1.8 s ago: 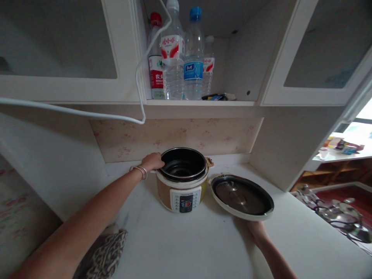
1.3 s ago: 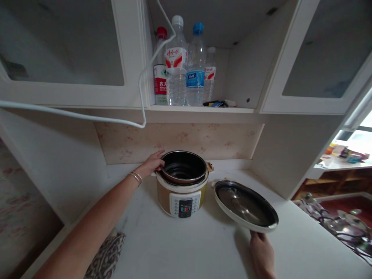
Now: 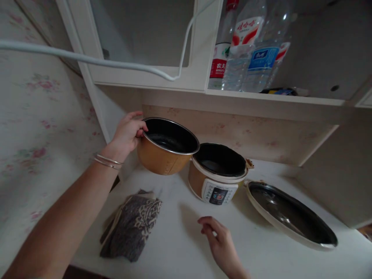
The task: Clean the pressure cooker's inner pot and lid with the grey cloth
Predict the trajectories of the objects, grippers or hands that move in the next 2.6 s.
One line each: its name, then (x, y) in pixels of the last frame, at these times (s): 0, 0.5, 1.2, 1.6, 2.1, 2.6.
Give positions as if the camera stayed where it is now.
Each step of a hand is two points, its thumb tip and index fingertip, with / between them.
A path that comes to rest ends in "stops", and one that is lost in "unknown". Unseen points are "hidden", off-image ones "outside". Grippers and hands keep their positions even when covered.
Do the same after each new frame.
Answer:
orange inner pot with black lining: (167, 146) (139, 174) (157, 174) (156, 176) stops
grey patterned cloth: (133, 225) (122, 228) (169, 227) (189, 221) (176, 224) (175, 181)
left hand: (146, 129)/(143, 112) (129, 158)/(128, 145) (138, 172)/(136, 161) (137, 176)/(133, 168) (136, 192)/(135, 190) (144, 194)/(136, 185)
right hand: (205, 223)/(199, 224) (131, 257)/(126, 229) (178, 223)/(173, 224) (202, 202)/(188, 210) (183, 219)/(179, 220) (180, 171)/(181, 166)

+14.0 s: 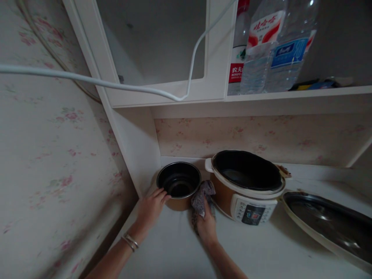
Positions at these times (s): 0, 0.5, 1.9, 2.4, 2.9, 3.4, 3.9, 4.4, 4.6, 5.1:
left hand: (168, 197)/(169, 194) (161, 191)/(164, 186) (165, 191)/(167, 190) (160, 192)/(162, 188) (162, 194)/(166, 188) (170, 195)/(171, 191) (173, 199)/(174, 196) (161, 190)/(162, 184) (167, 196)/(165, 190) (162, 193)/(164, 188)

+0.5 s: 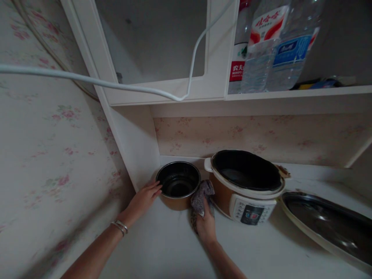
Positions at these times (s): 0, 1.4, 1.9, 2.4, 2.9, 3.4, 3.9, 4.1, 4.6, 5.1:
left hand: (160, 190)/(163, 185) (163, 190)/(166, 189) (159, 191)/(161, 187) (161, 194)/(165, 187) (169, 195)/(170, 190) (172, 199)/(173, 195) (160, 189)/(161, 183) (166, 195)/(164, 190) (161, 192)/(163, 187) (160, 187)/(162, 181)

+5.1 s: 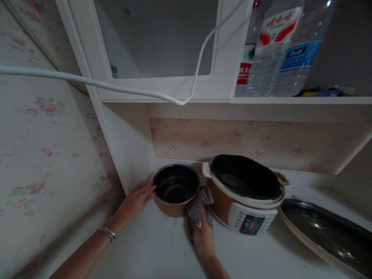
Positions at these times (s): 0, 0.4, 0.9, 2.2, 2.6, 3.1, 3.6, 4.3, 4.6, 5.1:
grey patterned cloth: (199, 208) (199, 209) (199, 209) (200, 209) (200, 209) (200, 209) (200, 209) (199, 208) (199, 209) (182, 226)
left hand: (154, 194)/(156, 187) (156, 205)/(160, 196) (165, 202)/(166, 197) (161, 202)/(162, 195) (153, 195)/(156, 188) (154, 197)/(158, 191) (158, 201)/(162, 195) (153, 194)/(156, 189) (162, 203)/(164, 199) (161, 207)/(163, 199)
right hand: (195, 219)/(199, 204) (195, 220)/(200, 205) (195, 222)/(198, 205) (196, 222)/(199, 205) (195, 222)/(199, 205) (196, 222)/(199, 205) (196, 221)/(199, 205) (195, 222)/(199, 205) (195, 223)/(198, 206) (178, 252)/(175, 221)

